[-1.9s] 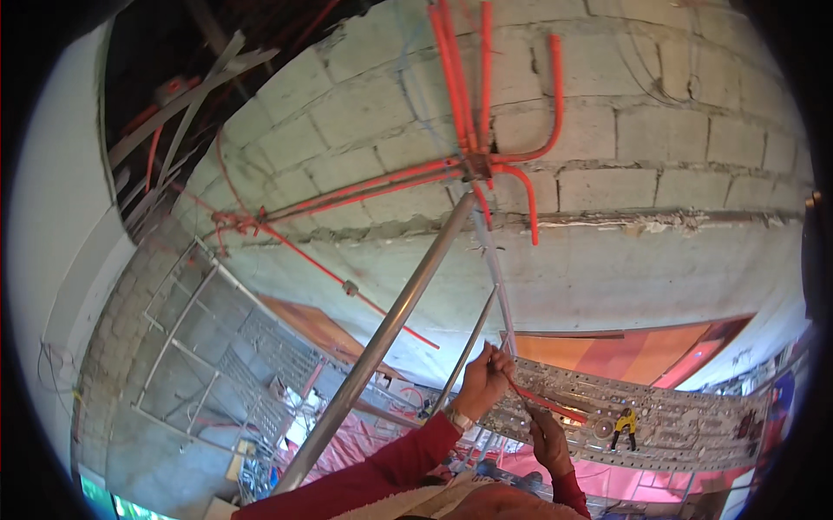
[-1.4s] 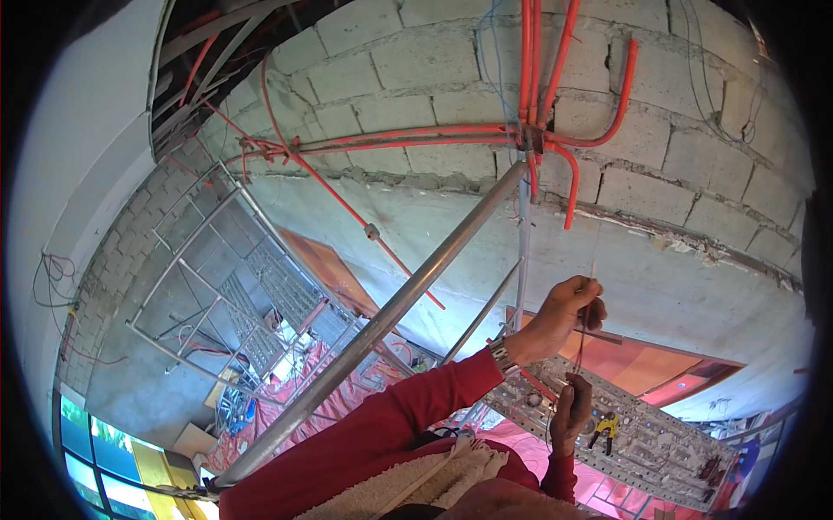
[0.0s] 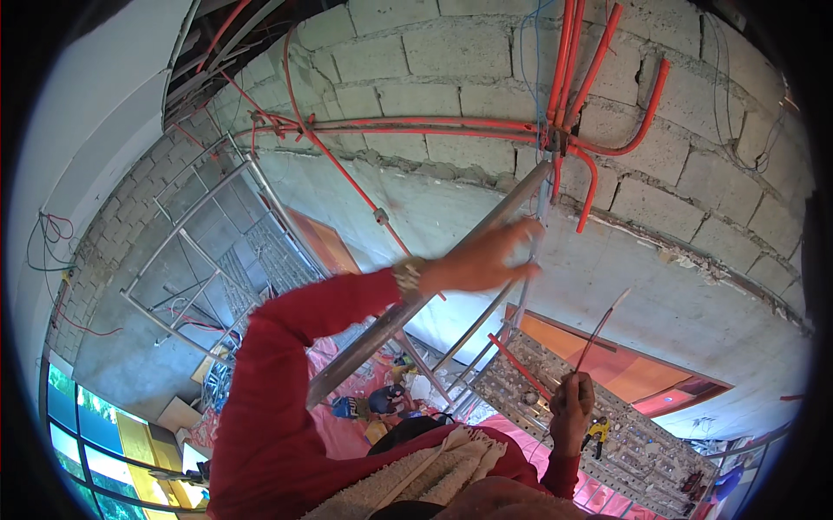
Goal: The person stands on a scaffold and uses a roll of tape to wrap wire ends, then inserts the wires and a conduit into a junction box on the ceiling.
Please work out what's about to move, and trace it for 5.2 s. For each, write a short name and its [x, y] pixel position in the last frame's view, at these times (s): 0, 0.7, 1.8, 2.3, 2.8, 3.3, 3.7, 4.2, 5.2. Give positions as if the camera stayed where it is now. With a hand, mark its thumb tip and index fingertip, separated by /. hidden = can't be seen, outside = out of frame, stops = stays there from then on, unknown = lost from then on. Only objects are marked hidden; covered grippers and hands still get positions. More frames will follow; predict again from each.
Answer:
red and black wires with taped end: [582, 357] [587, 389] [590, 383] [586, 387] [579, 384] [587, 382] [645, 329] [676, 319] [706, 275]
metal junction box with orange conduit: hidden hidden hidden hidden hidden hidden outside [586, 16] [540, 91]
left hand: [535, 266]/[540, 231] outside outside outside outside outside outside outside [444, 6]/outside
right hand: [578, 379]/[570, 386] [578, 410]/[568, 416] [582, 404]/[572, 410] [578, 406]/[569, 415] [570, 406]/[561, 412] [578, 403]/[570, 406] [632, 361]/[624, 356] [667, 356]/[665, 338] [708, 317]/[704, 304]

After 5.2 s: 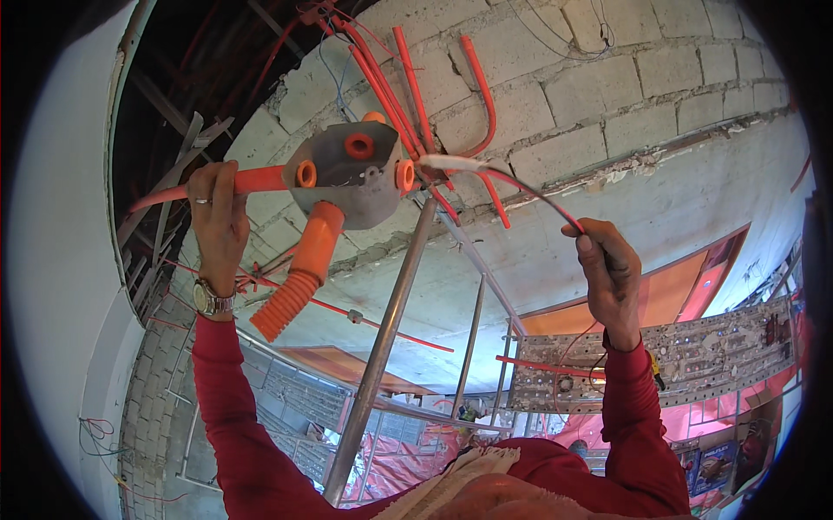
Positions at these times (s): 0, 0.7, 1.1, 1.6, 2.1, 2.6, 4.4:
red and black wires with taped end: [553, 205] [456, 251] [461, 247] [431, 187] [459, 153] [477, 135] [519, 152]
metal junction box with orange conduit: [346, 175] [353, 210] [358, 210] [358, 170] [356, 118] [388, 109] [153, 176]
left hand: [237, 185]/[235, 160] [243, 206]/[241, 178] [240, 205]/[240, 178] [238, 186]/[237, 159] [239, 166]/[237, 134] [238, 166]/[230, 139] [209, 97]/[191, 78]
right hand: [585, 237]/[573, 229] [493, 285]/[488, 263] [493, 274]/[491, 258] [446, 206]/[456, 202] [461, 179]/[430, 140] [514, 152]/[500, 142] outside

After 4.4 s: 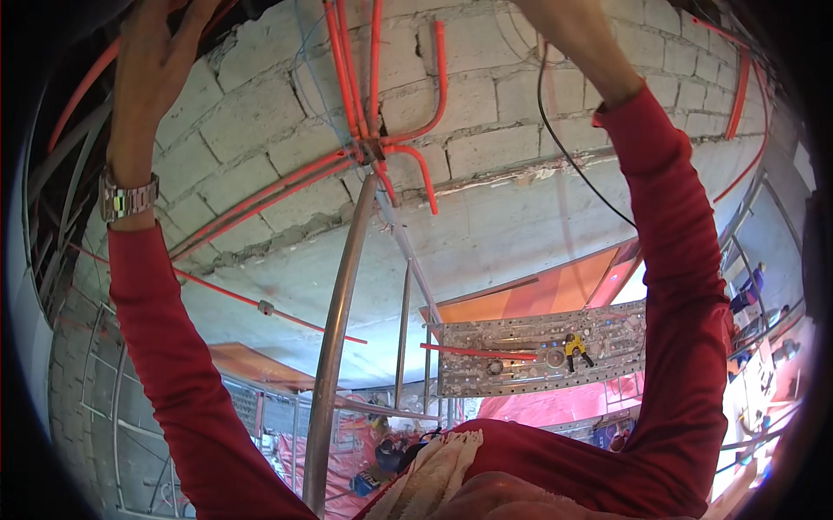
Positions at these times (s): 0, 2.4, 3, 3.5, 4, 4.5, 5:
red and black wires with taped end: [549, 123] [646, 236] [676, 131] [646, 100] [549, 123] [614, 217] [648, 149]
metal junction box with orange conduit: [88, 81] [41, 183] [104, 37] [74, 85] outside outside outside
right hand: outside [635, 53]/[627, 14] [631, 20]/[608, 18] outside outside [589, 82]/[548, 73] outside

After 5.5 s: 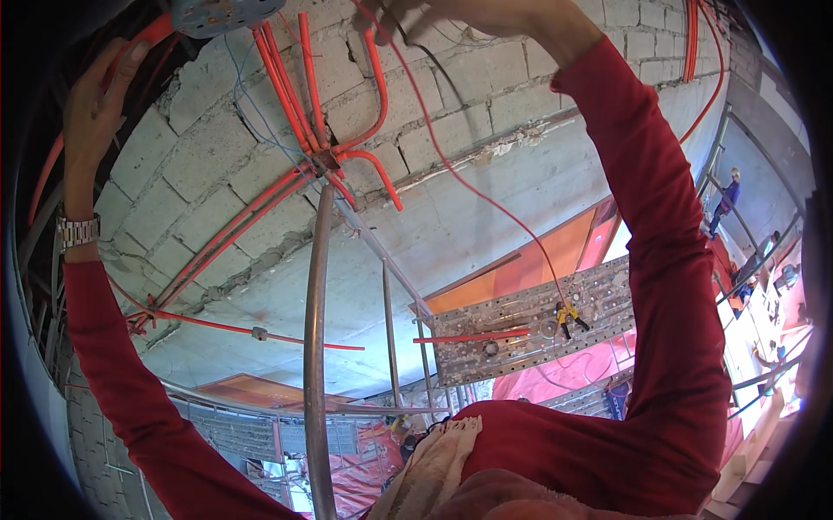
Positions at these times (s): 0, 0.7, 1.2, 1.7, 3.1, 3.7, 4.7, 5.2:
red and black wires with taped end: [423, 91] [502, 130] [505, 97] [518, 122] [507, 141] [523, 152] [560, 148] [602, 85]
metal junction box with orange conduit: [224, 13] outside outside outside outside outside outside outside
left hand: [138, 48]/[127, 43] [163, 37]/[138, 10] outside outside outside outside outside outside
right hand: outside/[342, 1] [455, 11]/[425, 27] [491, 10]/outside outside/[476, 2] outside outside [497, 1]/[459, 3] outside

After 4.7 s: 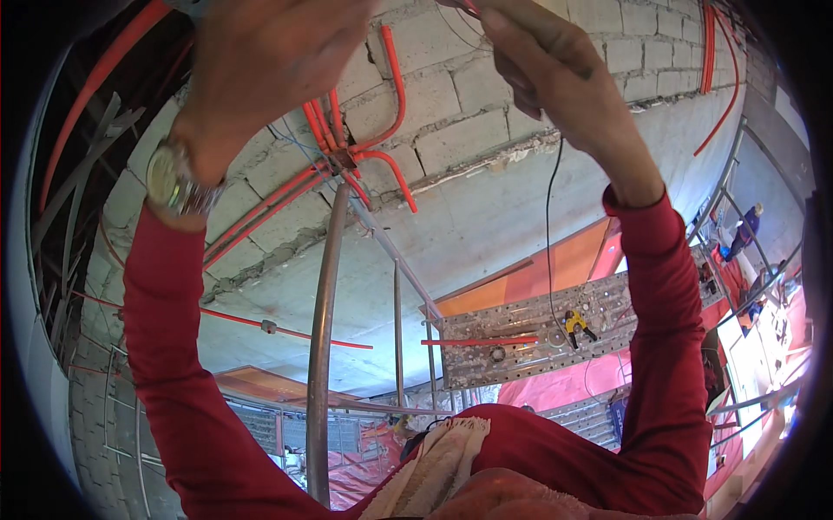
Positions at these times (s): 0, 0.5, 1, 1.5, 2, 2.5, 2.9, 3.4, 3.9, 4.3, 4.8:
red and black wires with taped end: [557, 156] [602, 92] [505, 148] [575, 144] [529, 127] [489, 111] [508, 137] [544, 145] [577, 154] [621, 67] [578, 106]
metal junction box with orange conduit: [185, 6] [234, 9] [218, 30] [62, 159] [209, 42] [51, 221] [251, 69] [166, 99] [102, 136] [68, 165] [141, 75]
left hand: outside [184, 6]/outside [162, 35]/[163, 24] [152, 53]/[151, 35] [152, 57]/[152, 41] [189, 60]/[184, 53] [196, 63]/[185, 53] unknown
right hand: [493, 12]/[460, 13] outside outside [490, 34]/[465, 15] outside [333, 13]/[336, 16] [443, 33]/[427, 24] unknown

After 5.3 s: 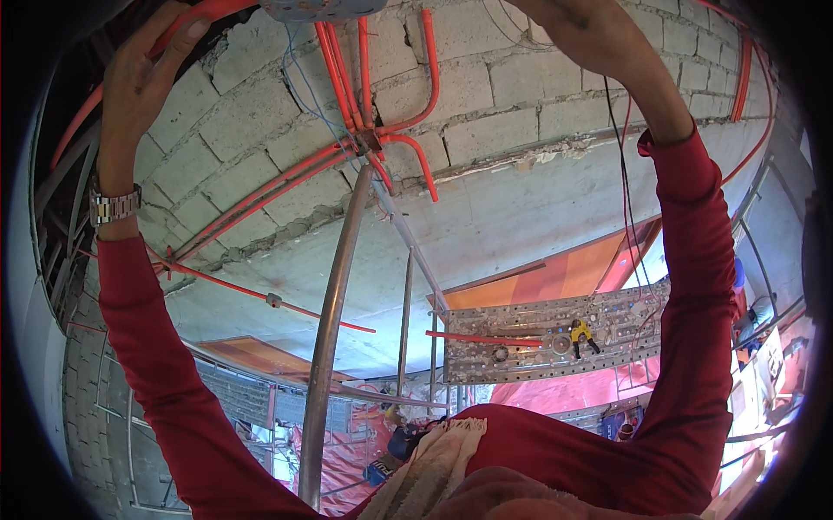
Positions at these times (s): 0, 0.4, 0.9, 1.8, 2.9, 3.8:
red and black wires with taped end: [618, 123] [571, 132] [578, 143] [591, 152] [569, 158] [592, 179]
metal junction box with orange conduit: [323, 9] [312, 17] [289, 33] [153, 47] [314, 50] [327, 51]
left hand: [200, 29]/[195, 17] [190, 41]/[187, 26] [189, 42]/[189, 25] [187, 40]/[186, 21] [211, 64]/[199, 38] [218, 57]/[207, 36]
right hand: outside outside [483, 9]/[450, 13] [486, 10]/[471, 24] [486, 43]/[477, 57] [503, 57]/[485, 41]

